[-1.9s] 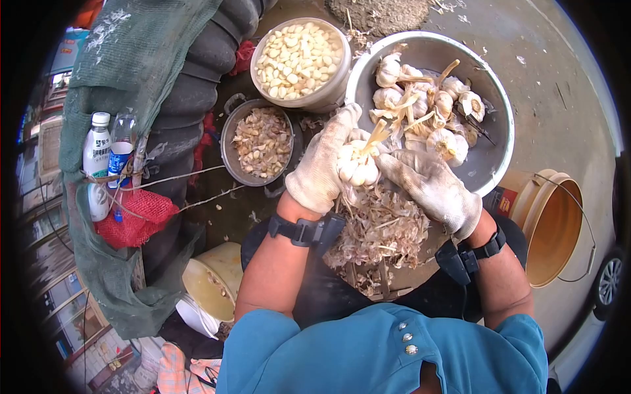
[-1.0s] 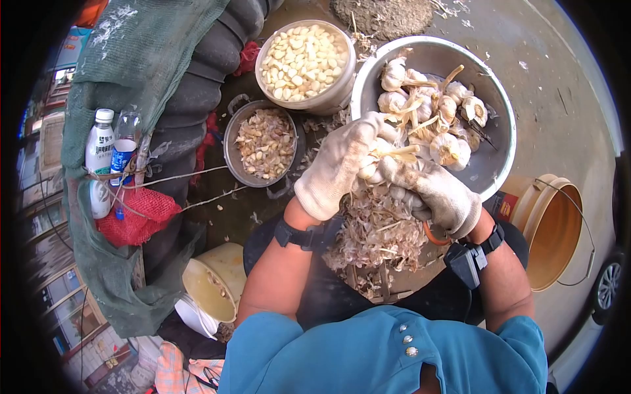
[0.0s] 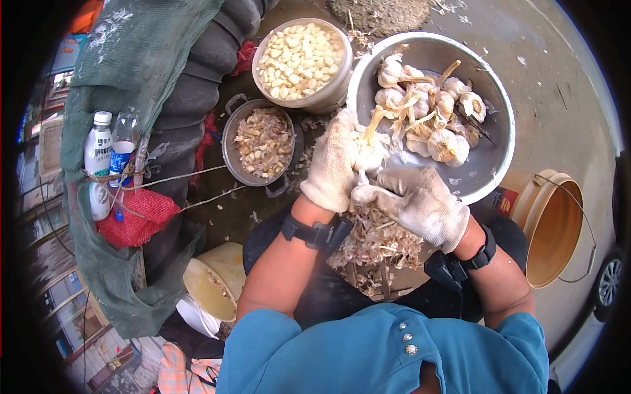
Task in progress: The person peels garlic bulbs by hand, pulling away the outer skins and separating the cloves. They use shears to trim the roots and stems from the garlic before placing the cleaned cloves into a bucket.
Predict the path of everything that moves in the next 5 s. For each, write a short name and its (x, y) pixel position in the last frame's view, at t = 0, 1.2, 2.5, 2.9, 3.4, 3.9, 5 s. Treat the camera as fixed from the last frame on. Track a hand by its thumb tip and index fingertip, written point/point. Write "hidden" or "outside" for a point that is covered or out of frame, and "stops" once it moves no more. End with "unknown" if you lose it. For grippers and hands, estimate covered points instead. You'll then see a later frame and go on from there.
garlic bulb with stem: (368, 152) (367, 154) (369, 153) (359, 155) (363, 161) (365, 161) (343, 141)
orange-handled shears: hidden hidden hidden hidden (426, 219) hidden (393, 180)
left hand: (350, 116)/(371, 128) (362, 116)/(371, 137) (364, 120)/(369, 133) (339, 111)/(368, 122) (353, 119)/(375, 131) (355, 125)/(374, 134) (313, 104)/(360, 112)
right hand: (367, 195)/(373, 193) (389, 169)/(378, 162) (365, 193)/(377, 191) (395, 164)/(379, 156) (384, 167)/(370, 169) (380, 176)/(372, 178) (401, 155)/(411, 154)

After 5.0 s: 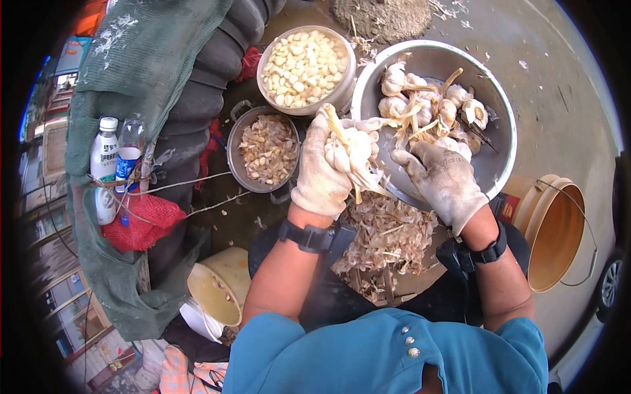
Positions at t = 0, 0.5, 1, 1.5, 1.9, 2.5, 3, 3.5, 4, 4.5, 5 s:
garlic bulb with stem: (348, 151) (379, 154) (377, 158) (370, 160) (375, 166) (381, 166) (378, 167) (376, 170) (389, 183) (393, 184) (383, 185)
orange-handled shears: (396, 189) (422, 186) (447, 182) stops
left hand: (318, 114)/(364, 121) (353, 115)/(386, 127) (365, 120)/(383, 135) (356, 114)/(382, 131) (365, 124)/(382, 138) (377, 134)/(388, 135) (390, 137)/(386, 137) (370, 126)/(384, 135) (409, 148)/(409, 145) (411, 156)/(408, 156) (381, 145)/(394, 149)
right hand: (404, 164)/(414, 163) (385, 161)/(393, 154) (375, 174)/(384, 146) (400, 136)/(387, 148) (377, 167)/(382, 148) (387, 162)/(388, 151) (396, 167)/(390, 151) (422, 138)/(413, 143) (422, 137)/(403, 143) (409, 171)/(409, 150) (406, 151)/(396, 137)

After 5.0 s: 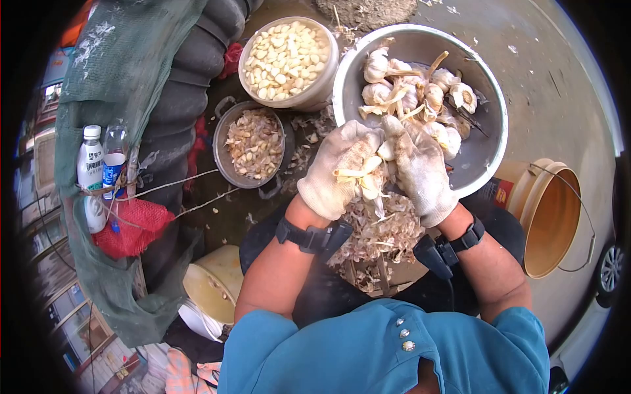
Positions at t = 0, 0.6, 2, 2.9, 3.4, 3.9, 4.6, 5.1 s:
garlic bulb with stem: (368, 174) (353, 157) (377, 216) (354, 211) (361, 208) (371, 218) (378, 213) (378, 204)
pale garlic clove: (386, 151) (393, 132) hidden (389, 230) hidden hidden hidden hidden
left hand: (362, 133)/(377, 136) (339, 118)/(351, 119) (368, 186)/(382, 179) (326, 158)/(362, 162) (329, 152)/(370, 162) (343, 162)/(380, 165) (354, 164)/(397, 171) (364, 178)/(396, 182)
right hand: (391, 138)/(379, 124) (406, 111)/(391, 120) (397, 243)/(413, 214) (390, 245)/(384, 215) (536, 231)/(528, 224) (421, 232)/(421, 201) (382, 238)/(384, 196) (370, 239)/(396, 188)

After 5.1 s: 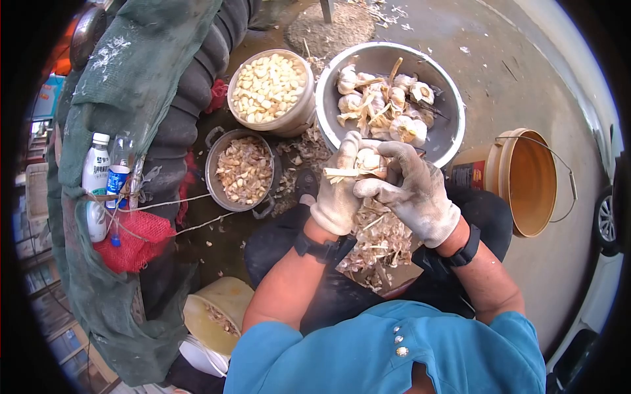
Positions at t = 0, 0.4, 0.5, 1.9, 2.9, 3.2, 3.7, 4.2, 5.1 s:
garlic bulb with stem: (367, 164) (365, 164) (365, 164) (339, 156) (331, 153) (341, 147) (327, 133) (356, 150) (362, 158)
pale garlic clove: hidden hidden hidden (393, 142) hidden hidden (352, 125) (375, 120) hidden
left hand: (352, 143)/(377, 149) (357, 142)/(374, 152) (359, 147)/(374, 153) (353, 148)/(349, 136) (315, 130)/(328, 132) (324, 124)/(336, 126) (333, 122)/(328, 111) (364, 124)/(364, 111) (373, 141)/(376, 142)
right hand: (366, 190)/(378, 149) (374, 177)/(376, 148) (371, 176)/(374, 148) (404, 120)/(391, 143) (328, 145)/(340, 146) (344, 143)/(349, 142) (364, 113)/(352, 125) (379, 105)/(375, 127) (375, 131)/(374, 129)

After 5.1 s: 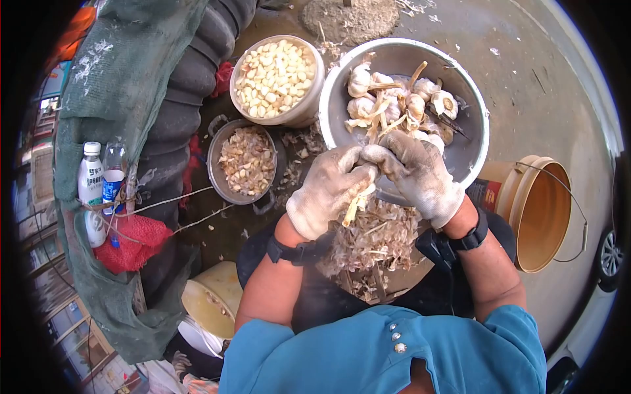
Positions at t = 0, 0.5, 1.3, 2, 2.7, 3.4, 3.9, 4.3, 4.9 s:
garlic bulb with stem: (362, 193) (360, 188) (353, 193) (363, 184) (335, 162) (372, 197) (366, 201) (383, 199) (396, 207)
left hand: (376, 176)/(382, 172) (371, 165)/(376, 168) (353, 169)/(364, 166) (373, 154)/(371, 154) (349, 160)/(343, 146) (364, 173)/(375, 171) (358, 173)/(369, 172) (379, 180)/(384, 176) (381, 209)/(389, 191)
right hand: (382, 160)/(381, 155) (374, 147)/(378, 159) (367, 164)/(371, 165) (377, 140)/(374, 154) (397, 124)/(377, 139) (554, 175)/(546, 181) (357, 75)/(364, 80) (240, 75)/(253, 65) (242, 73)/(244, 64)

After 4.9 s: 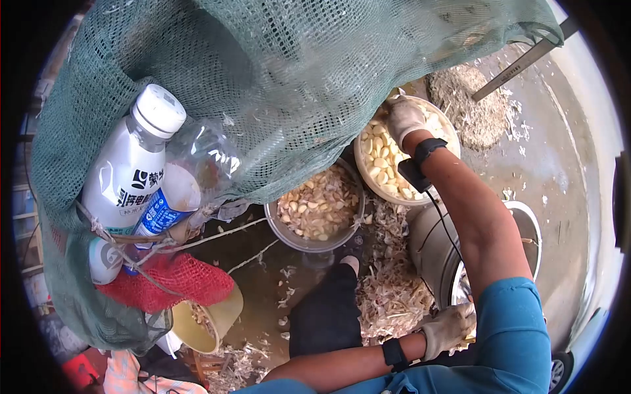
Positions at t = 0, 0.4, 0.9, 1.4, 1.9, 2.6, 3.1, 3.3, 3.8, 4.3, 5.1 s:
garlic bulb with stem: (465, 338) (472, 335) (466, 343) (471, 351) (481, 367) (481, 328) (477, 325) (475, 340) (477, 346) (475, 337) (475, 333)
pinkish garlic clove: hidden hidden hidden hidden hidden hidden (505, 325) (504, 315) (500, 321) (495, 317) (495, 314)
left hand: (455, 335)/(463, 322) (464, 334)/(473, 322) (467, 336)/(473, 327) (481, 350)/(481, 344) (493, 364)/(509, 348) (497, 289)/(494, 309) (495, 295)/(497, 295) (498, 323)/(501, 308) (504, 323)/(503, 315) (498, 318)/(496, 309) (497, 314)/(496, 304)
right hand: (381, 115)/(385, 105) (365, 137)/(376, 135) (495, 200)/(477, 196) (519, 341)/(507, 337) (489, 373)/(484, 362) (487, 334)/(495, 318) (505, 332)/(503, 318) (500, 325)/(502, 310) (497, 325)/(500, 309) (509, 300)/(517, 293) (506, 287)/(510, 283)

